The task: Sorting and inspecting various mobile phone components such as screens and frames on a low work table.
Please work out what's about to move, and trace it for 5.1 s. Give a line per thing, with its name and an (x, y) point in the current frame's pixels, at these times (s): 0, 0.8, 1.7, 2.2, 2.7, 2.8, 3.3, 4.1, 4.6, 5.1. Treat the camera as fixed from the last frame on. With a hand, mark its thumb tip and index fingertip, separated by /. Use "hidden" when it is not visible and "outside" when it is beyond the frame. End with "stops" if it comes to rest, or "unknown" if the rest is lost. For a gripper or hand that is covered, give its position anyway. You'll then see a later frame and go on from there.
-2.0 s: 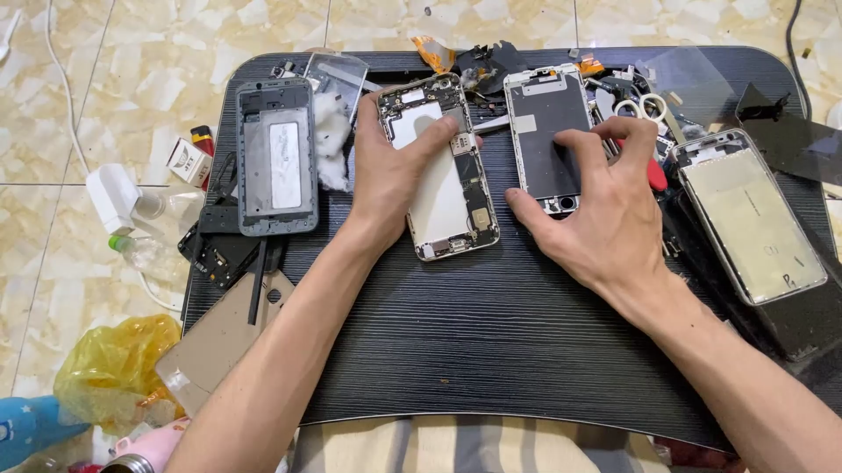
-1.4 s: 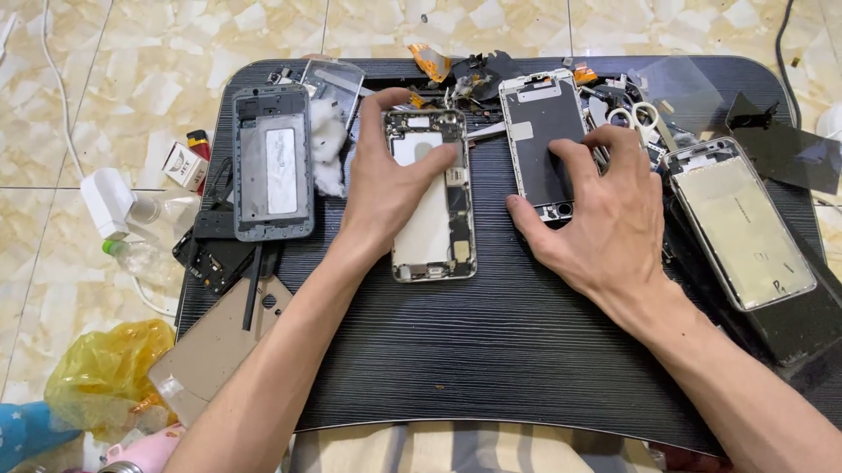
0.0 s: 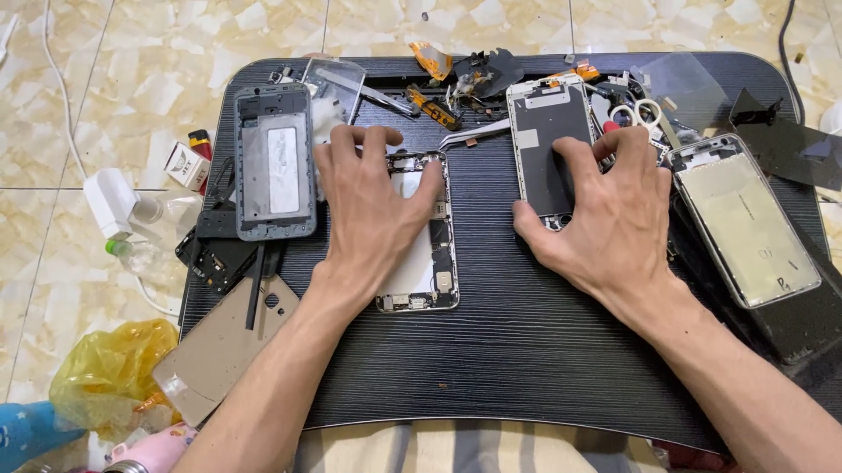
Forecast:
gray phone frame with white cotton wad: (275, 162) (256, 151) (212, 145) (210, 149) (212, 153) (212, 153) (222, 165) (183, 156) stops
gold phone back cover: (225, 348) (225, 348) (230, 339) (167, 316) (161, 317) (162, 318) (241, 322) (282, 338) stops
black phone midframe with copper patch: hidden hidden (290, 171) (308, 177) (314, 174) (314, 174) (314, 174) (321, 162) (334, 162) (344, 167)
black plastic board cover with camera holes: (216, 258) (216, 258) (216, 258) (216, 258) (216, 258) (216, 258) (216, 258) (266, 268) (279, 270) (307, 272)
thin black plastic strip: (254, 288) (254, 288) (254, 288) (254, 288) (254, 288) (254, 288) (254, 288) (254, 306) (296, 317) (287, 316)
left hand: (436, 165)/(400, 136) (329, 160)/(235, 100) (243, 128)/(173, 99) (239, 128)/(170, 103) (243, 129)/(176, 103) (245, 126)/(176, 105) (266, 165)/(204, 95) (211, 149)/(185, 96) (213, 146)/(177, 103) (214, 147)/(177, 105)
right hand: (522, 200)/(563, 144) (355, 219)/(346, 192) (335, 209)/(321, 177) (347, 212)/(349, 181) (293, 331)/(253, 308) (287, 353)/(259, 322) (300, 349)/(274, 332) (280, 306)/(266, 248) (263, 269)/(269, 229) (229, 244)/(257, 217)

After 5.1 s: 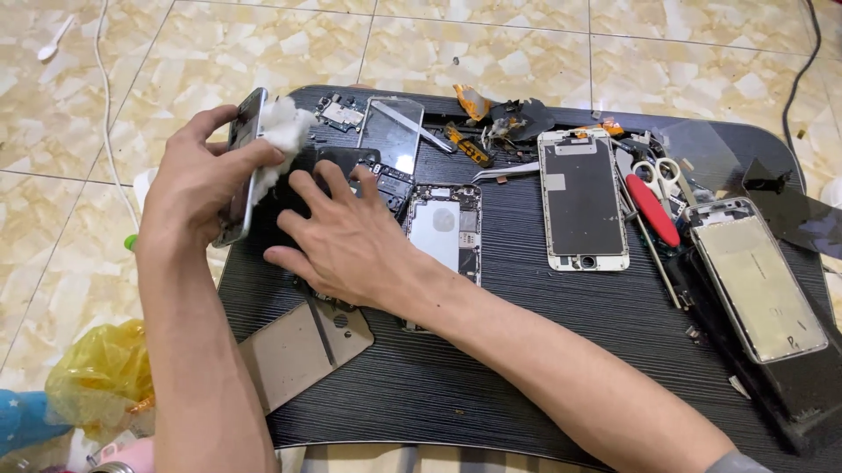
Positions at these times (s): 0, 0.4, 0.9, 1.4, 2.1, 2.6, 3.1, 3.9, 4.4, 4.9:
gray phone frame with white cotton wad: (243, 167) (225, 161) (225, 167) (220, 156) (319, 175) (315, 173) (309, 176) stops
tiny metal SIM ejector pin: hidden hidden hidden hidden (461, 152) (584, 147) (565, 168) (532, 203) (541, 198) (524, 210)
left hand: (269, 156)/(237, 112) (249, 142)/(221, 108) (262, 149)/(221, 114) (256, 142)/(206, 97) (362, 146)/(304, 114) (356, 125)/(286, 101) (473, 172)/(460, 180) (488, 265)/(472, 182) (485, 236)/(467, 191) (462, 234)/(457, 188)
right hand: (273, 250)/(300, 228) (271, 221)/(279, 223) (248, 231)/(266, 223) (247, 216)/(256, 210) (474, 162)/(458, 153) (588, 155)/(594, 149) (598, 175)/(609, 167) (537, 210)/(542, 200) (551, 201)/(553, 196) (538, 210)/(547, 201)

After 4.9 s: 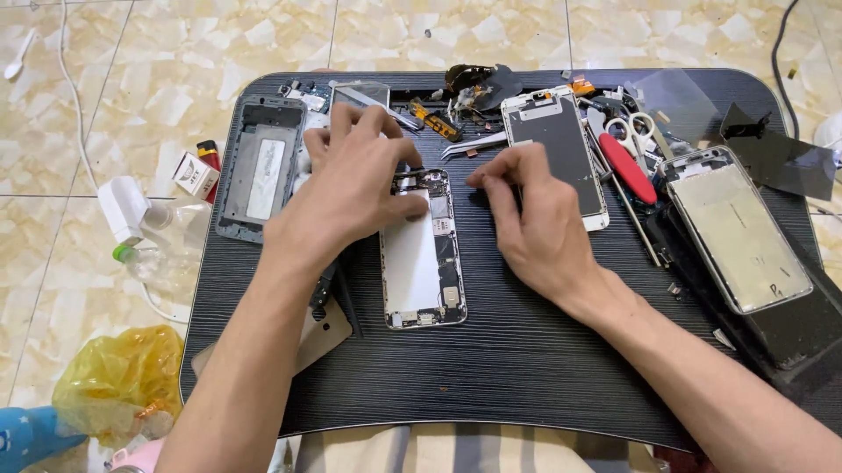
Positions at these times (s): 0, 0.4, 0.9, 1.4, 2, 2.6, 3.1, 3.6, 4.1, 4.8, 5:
open silver phone body with logic board: (421, 248) (431, 240) (465, 193) (458, 194) (454, 193) (456, 191) (458, 193) (461, 194) stops
tiny metal SIM ejector pin: (474, 181) (497, 161) (527, 136) (507, 145) (501, 157) (496, 165) (496, 167) (498, 167) (499, 155) (503, 165) (503, 166)
left hand: (423, 213)/(414, 167) (437, 171)/(428, 161) (441, 120)/(457, 133) (433, 123)/(453, 140) (432, 121)/(452, 140) (427, 121)/(448, 141) (428, 122)/(440, 138) (429, 123)/(439, 139) (429, 118)/(444, 138) (457, 129)/(450, 141) (459, 129)/(452, 139)
right hand: (489, 179)/(494, 169) (504, 169)/(512, 156) (537, 143)/(543, 135) (528, 148)/(530, 143) (524, 158)/(526, 156) (516, 167)/(525, 165) (513, 168)/(520, 163) (516, 166)/(521, 161) (506, 163)/(497, 152) (513, 167)/(503, 177) (512, 167)/(503, 182)

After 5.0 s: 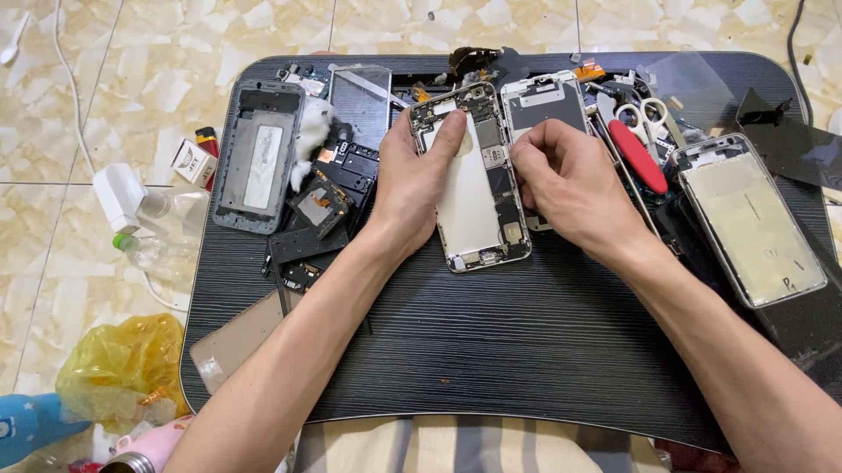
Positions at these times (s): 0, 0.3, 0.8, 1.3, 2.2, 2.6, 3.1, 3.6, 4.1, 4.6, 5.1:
tiny metal SIM ejector pin: (510, 150) (511, 151) (522, 137) (510, 145) (533, 119) hidden hidden hidden hidden hidden hidden
right hand: (520, 151)/(510, 167) (518, 150)/(508, 167) (529, 139)/(519, 153) (515, 144)/(509, 153) (538, 116)/(533, 118) (514, 145)/(513, 142) (515, 142)/(515, 141) (539, 132)/(539, 138) (535, 137)/(535, 145) stops

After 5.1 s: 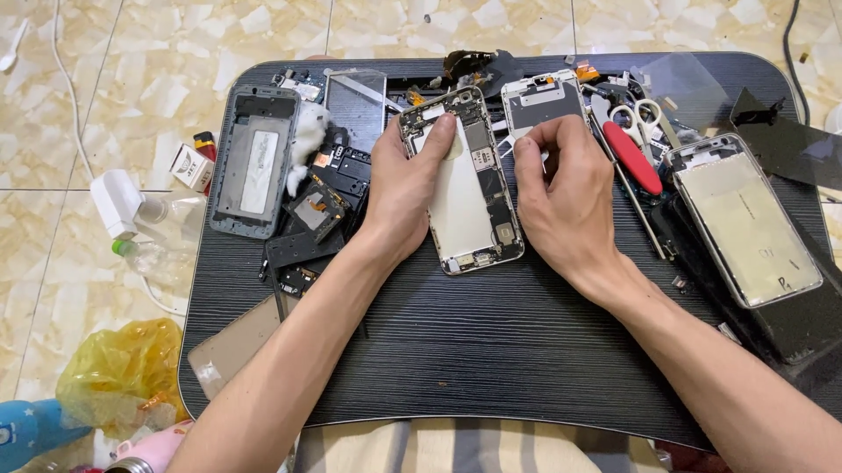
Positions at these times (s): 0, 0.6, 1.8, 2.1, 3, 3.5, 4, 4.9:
tiny metal SIM ejector pin: hidden hidden hidden hidden (532, 126) (513, 128) (507, 130) (505, 133)
left hand: (453, 112)/(445, 125) (447, 112)/(442, 124) (442, 111)/(435, 123) (443, 110)/(436, 121) (438, 118)/(425, 117) (438, 114)/(434, 126) (437, 114)/(394, 118) (439, 115)/(434, 114)
right hand: (528, 138)/(528, 149) (511, 150)/(508, 159) (496, 168)/(500, 154) (498, 166)/(495, 153) (522, 134)/(524, 115) (522, 135)/(524, 116) (515, 143)/(516, 121) (514, 142)/(515, 123)

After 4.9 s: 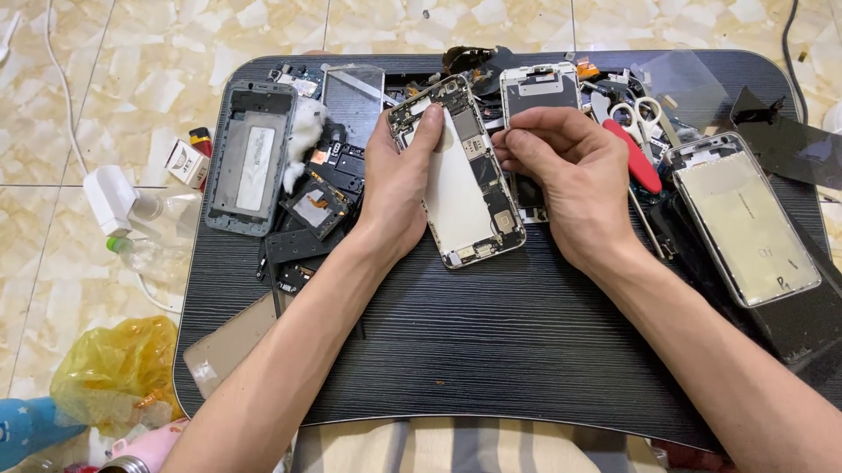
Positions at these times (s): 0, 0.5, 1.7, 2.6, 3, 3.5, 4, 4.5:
white phone screen assembly with dark backing: (547, 142) (547, 142) (547, 142) (542, 146) (530, 148) stops
tiny metal SIM ejector pin: (504, 130) (502, 133) (523, 130) (518, 129) (508, 134) stops
left hand: (437, 112)/(432, 111) (436, 114)/(422, 106) (424, 111)/(379, 108) (424, 111)/(391, 108) (428, 112)/(409, 111) (429, 111)/(419, 118) (429, 111)/(419, 120) (431, 111)/(398, 116)
right hand: (513, 140)/(514, 121) (511, 142)/(511, 128) (528, 132)/(529, 128) (526, 138)/(528, 128) (516, 142)/(513, 134) stops

